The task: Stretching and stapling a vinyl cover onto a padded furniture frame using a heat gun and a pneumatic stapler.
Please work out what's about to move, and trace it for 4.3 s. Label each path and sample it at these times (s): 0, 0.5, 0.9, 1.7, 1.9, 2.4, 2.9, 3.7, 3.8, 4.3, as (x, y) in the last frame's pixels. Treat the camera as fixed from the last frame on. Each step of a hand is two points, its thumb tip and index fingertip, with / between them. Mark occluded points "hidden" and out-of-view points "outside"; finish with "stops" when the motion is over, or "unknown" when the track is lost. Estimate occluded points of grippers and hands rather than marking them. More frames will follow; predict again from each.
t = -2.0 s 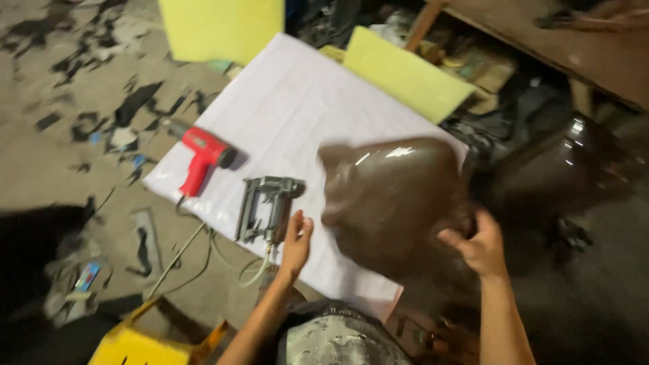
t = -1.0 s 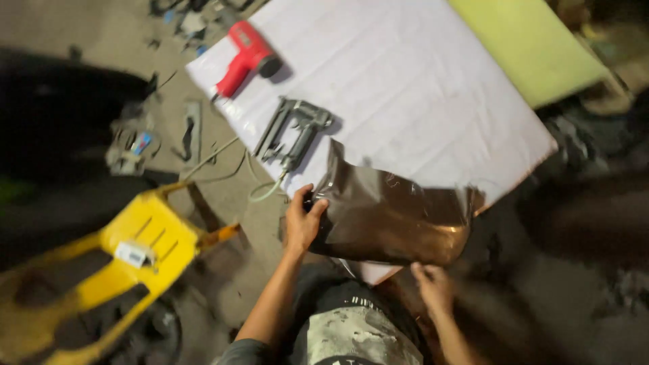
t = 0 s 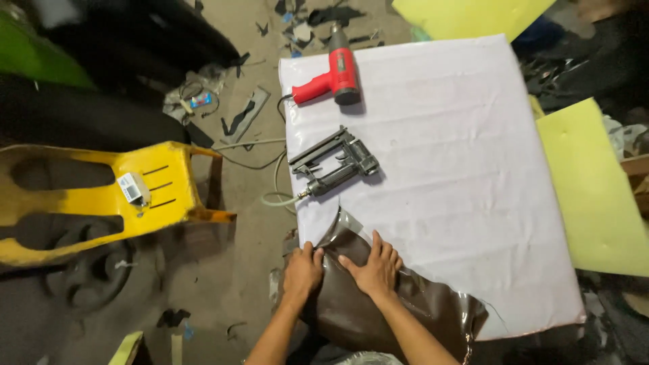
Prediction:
brown vinyl-covered padded panel: (390, 299) (368, 300) (360, 285) (342, 272) (339, 271) (364, 288) (358, 306) (350, 307) (344, 301) (333, 293)
left hand: (320, 250)/(312, 253) (308, 260)/(307, 253) (306, 259)/(302, 250) (301, 260)/(302, 256) (299, 256)/(301, 256) (308, 236)/(314, 233) (295, 249)/(302, 247) (302, 254)/(302, 252) (303, 256)/(304, 255) (297, 254)/(300, 260)
right hand: (340, 257)/(374, 231) (322, 267)/(320, 228) (325, 258)/(325, 220) (320, 250)/(319, 240) (315, 245)/(322, 244) (326, 235)/(338, 238) (322, 246)/(335, 239) (324, 243)/(325, 241) (327, 242)/(325, 237) (311, 258)/(311, 254)

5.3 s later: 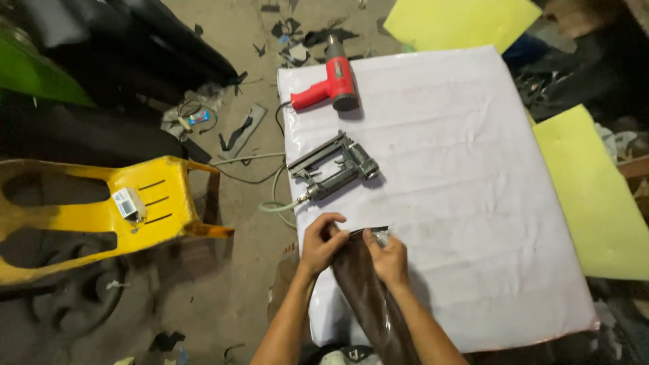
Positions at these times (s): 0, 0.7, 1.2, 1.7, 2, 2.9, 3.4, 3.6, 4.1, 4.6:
brown vinyl-covered padded panel: (373, 299) (377, 304) (372, 305) (360, 319) (361, 327) outside (414, 359) (407, 354) (429, 352) (433, 348)
grey pneumatic stapler: (333, 168) (333, 168) (333, 168) (333, 168) (333, 168) (333, 168) (344, 161) (341, 166) (313, 197) (346, 247)
left hand: (344, 238)/(341, 225) (326, 230)/(330, 221) (346, 227)/(345, 236) (311, 245)/(309, 246) (317, 249)/(309, 244) (421, 221)/(418, 242) (347, 190)/(339, 173) (342, 205)/(339, 167) (329, 211)/(330, 204) (358, 256)/(352, 249)
right hand: (360, 235)/(369, 247) (361, 233)/(365, 262) (362, 233)/(368, 258) (334, 239)/(342, 244) (332, 242)/(341, 246) (440, 327)/(431, 342) (419, 266)/(410, 283) (420, 254)/(422, 276) (393, 248)/(399, 263) (395, 244)/(401, 261)

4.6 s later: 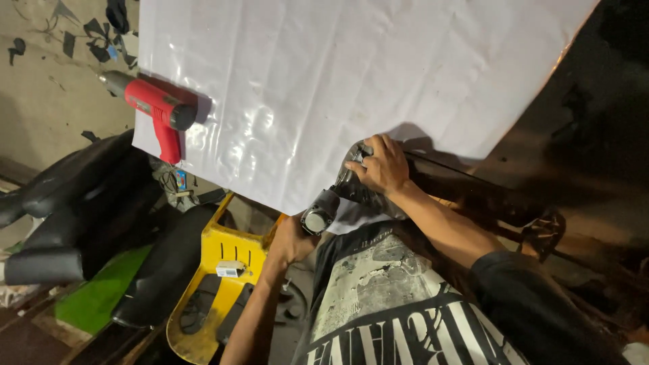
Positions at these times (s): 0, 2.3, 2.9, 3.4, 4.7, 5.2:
brown vinyl-covered padded panel: (446, 198) (400, 207) (333, 186) (349, 171) (283, 323) (352, 278)
grey pneumatic stapler: (318, 215) (276, 162) stops
left hand: (321, 234)/(316, 228) (297, 234)/(297, 219) (291, 256)/(284, 244) (309, 239)/(310, 232) (262, 297)/(251, 279) (313, 190)/(318, 180)

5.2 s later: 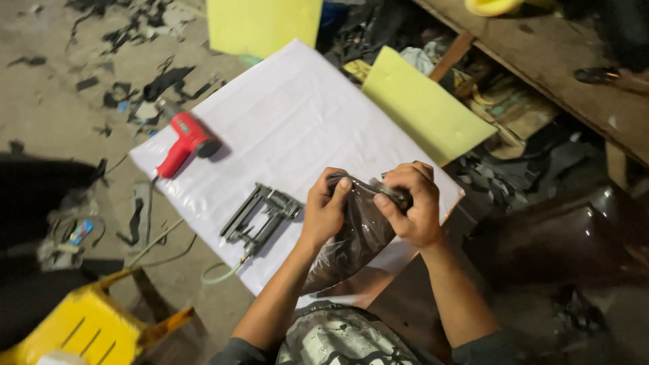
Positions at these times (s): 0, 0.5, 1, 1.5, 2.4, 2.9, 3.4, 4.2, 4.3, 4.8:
brown vinyl-covered padded panel: (353, 235) (362, 243) (364, 227) (369, 227) (344, 236) (353, 244) (367, 239) (367, 244) (363, 252) (371, 252)
left hand: (346, 180)/(347, 179) (367, 248)/(373, 207) (345, 198)/(351, 194) (380, 192)/(375, 191) (346, 196)/(340, 207) (348, 206)/(347, 214) (382, 226)/(381, 225) (366, 229)/(357, 237) (362, 238)/(358, 243) (373, 233)/(367, 237)
right hand: (376, 198)/(388, 186) (381, 227)/(399, 194) (391, 206)/(394, 189) (400, 206)/(390, 205) (383, 214)/(375, 223) (387, 227)/(385, 221) (392, 235)/(387, 237) (394, 229)/(390, 231) (397, 234)/(388, 236) (387, 237)/(393, 247)

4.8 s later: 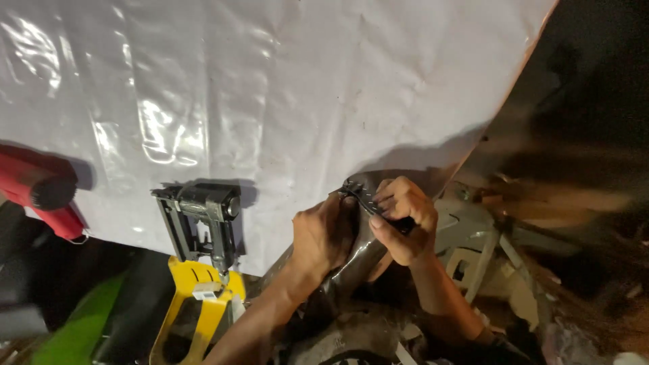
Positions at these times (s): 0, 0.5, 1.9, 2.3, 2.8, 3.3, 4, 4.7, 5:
brown vinyl-covered padded panel: (350, 264) (346, 265) (289, 221) (222, 225) (215, 228) (212, 222) (256, 219) (312, 251) (303, 269)
grey pneumatic stapler: (200, 223) (200, 223) (150, 269) (278, 341) (324, 320) (328, 327) (193, 320) (142, 210) (138, 211)
left hand: (352, 202)/(345, 211) (373, 202)/(362, 214) (182, 285)/(170, 276) outside/(283, 338) (335, 346)/(329, 328) (341, 354)/(333, 329) (210, 337)/(196, 320) (188, 209)/(134, 205) (344, 285)/(331, 255)
right hand: (371, 221)/(392, 221) (371, 223)/(387, 183) (397, 246)/(407, 217) (323, 260)/(343, 247) (324, 259)/(347, 250) (327, 258)/(348, 245) (331, 267)/(347, 243) (419, 241)/(447, 214) (396, 227)/(415, 212)

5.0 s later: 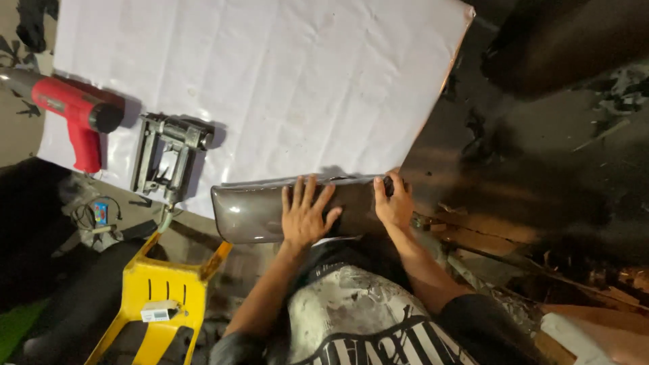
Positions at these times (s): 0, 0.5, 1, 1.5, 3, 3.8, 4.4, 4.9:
brown vinyl-covered padded panel: (304, 211) (306, 204) (315, 205) (324, 186) (316, 186) (311, 191) (298, 194) (307, 193)
red heat gun: (73, 109) (73, 109) (73, 109) (73, 109) (38, 139) (241, 306) (252, 302) (286, 279)
left hand: (340, 214)/(333, 187) (328, 184)/(321, 173) (264, 198)/(227, 178) (276, 170)/(246, 147) (63, 171)/(38, 150) (216, 318)/(214, 323) (225, 322)/(229, 313) (250, 295)/(260, 286)
right hand: (376, 181)/(388, 175) (399, 168)/(392, 173) (367, 214)/(388, 204) (376, 178)/(373, 176) (352, 251)/(362, 245) (357, 238)/(351, 221) (334, 204)/(336, 207) (326, 195)/(347, 202)

